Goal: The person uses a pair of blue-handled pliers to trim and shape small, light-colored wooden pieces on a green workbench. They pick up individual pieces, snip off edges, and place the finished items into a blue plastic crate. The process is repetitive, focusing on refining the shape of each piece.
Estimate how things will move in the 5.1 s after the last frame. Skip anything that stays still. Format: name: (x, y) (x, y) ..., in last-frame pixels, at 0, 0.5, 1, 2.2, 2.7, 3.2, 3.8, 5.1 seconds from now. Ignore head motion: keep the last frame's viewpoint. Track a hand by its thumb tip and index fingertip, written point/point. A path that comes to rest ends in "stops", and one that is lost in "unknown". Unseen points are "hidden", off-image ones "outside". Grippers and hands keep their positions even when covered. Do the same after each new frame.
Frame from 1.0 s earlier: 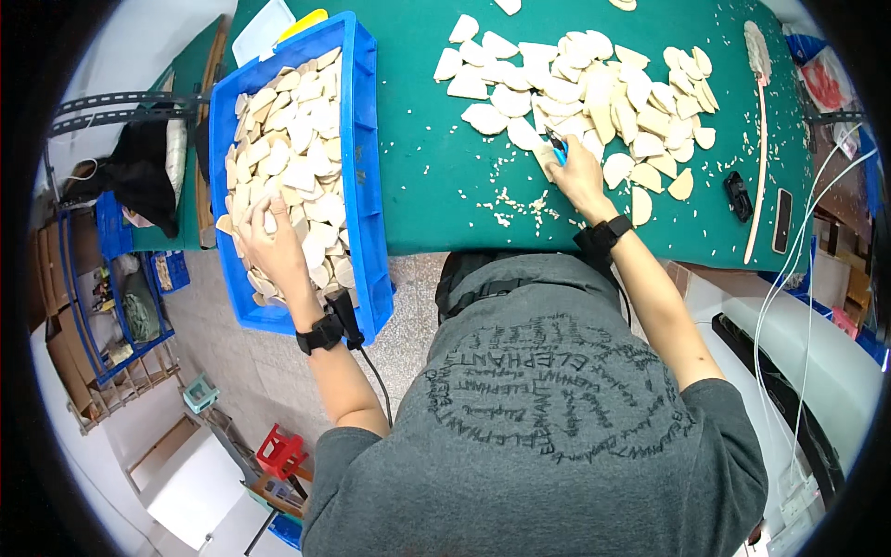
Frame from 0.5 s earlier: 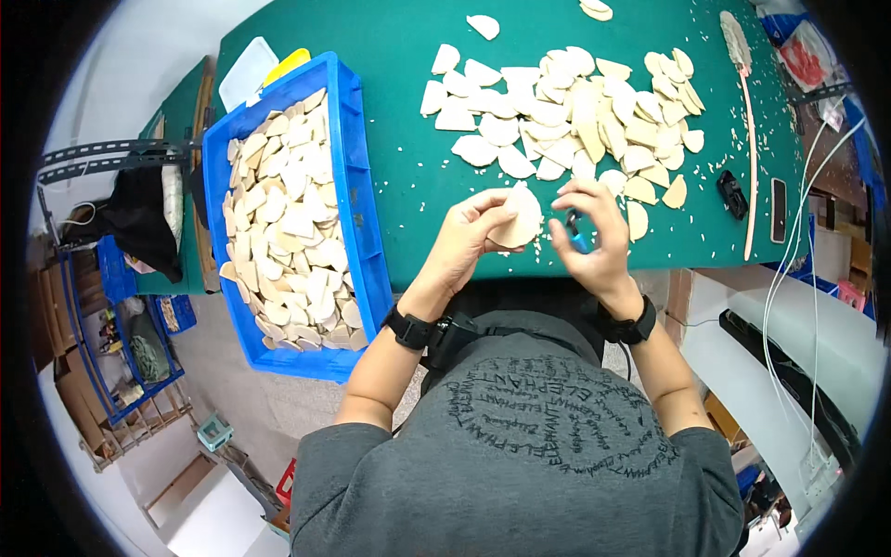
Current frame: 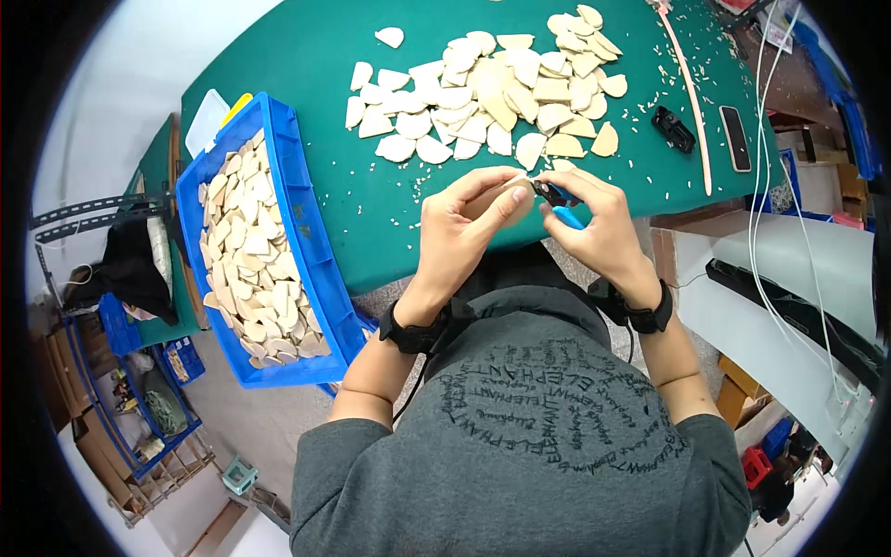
blue-handled pliers: (558, 203) (600, 215) (561, 213) (594, 182) (616, 235) (441, 255) (429, 209) (558, 99)
half-round wooden piece: (504, 201) (547, 211) (505, 218) hidden hidden hidden hidden hidden
half-round wooden piece: (564, 166) (564, 166) (564, 166) (569, 187) (580, 224) (396, 238) (359, 236) (310, 228)
left hand: (519, 195)/(516, 178) (566, 207)/(559, 183) (521, 211)/(517, 192) (495, 277)/(490, 274) (496, 280)/(512, 294) (408, 191)/(457, 209) (378, 213)/(384, 194) (310, 215)/(316, 220)
right hand: (548, 210)/(544, 178) (589, 226)/(583, 195) (548, 226)/(540, 197) (574, 193)/(588, 176) (589, 229)/(608, 222) (454, 243)/(420, 220) (418, 222)/(411, 192) (539, 105)/(543, 97)

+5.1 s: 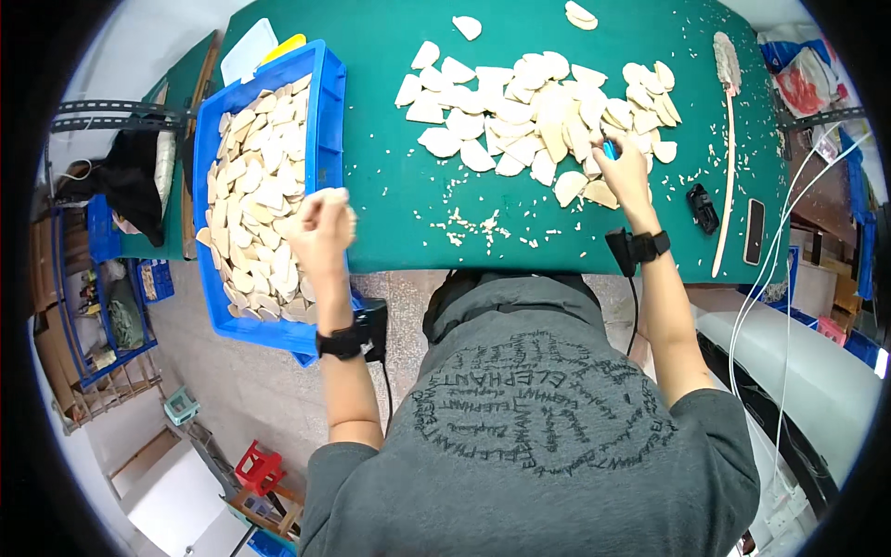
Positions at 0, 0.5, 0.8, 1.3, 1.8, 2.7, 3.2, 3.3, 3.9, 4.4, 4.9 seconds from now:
blue-handled pliers: (608, 148) (564, 140) (549, 170) (612, 211) (615, 213) (635, 197) (639, 186) (640, 187) (583, 216) (555, 243) (593, 234)
half-round wooden piece: hidden (558, 119) (567, 130) (560, 191) (577, 211) (550, 219) (235, 274) (239, 276) hidden hidden hidden
half-round wooden piece: (638, 196) (638, 196) (638, 196) (638, 196) (638, 196) (630, 199) (626, 200) (623, 205) (523, 223) (500, 244) (546, 234)
left hand: (338, 194)/(343, 201) (452, 182)/(455, 180) (528, 166)/(549, 183) (559, 180)/(563, 186) (584, 204)/(584, 194) (567, 200)/(562, 208) (218, 265)/(219, 269) (223, 259)/(220, 262) (529, 213)/(532, 202) (510, 236)/(509, 217) (556, 228)/(552, 206)
right hand: (589, 148)/(594, 140) (572, 148)/(566, 132) (546, 177)/(549, 154) (594, 211)/(597, 188) (601, 221)/(600, 197) (620, 195)/(617, 190) (626, 194)/(638, 181) (628, 196)/(638, 182) (554, 221)/(557, 201) (540, 252)/(545, 222) (580, 242)/(584, 216)

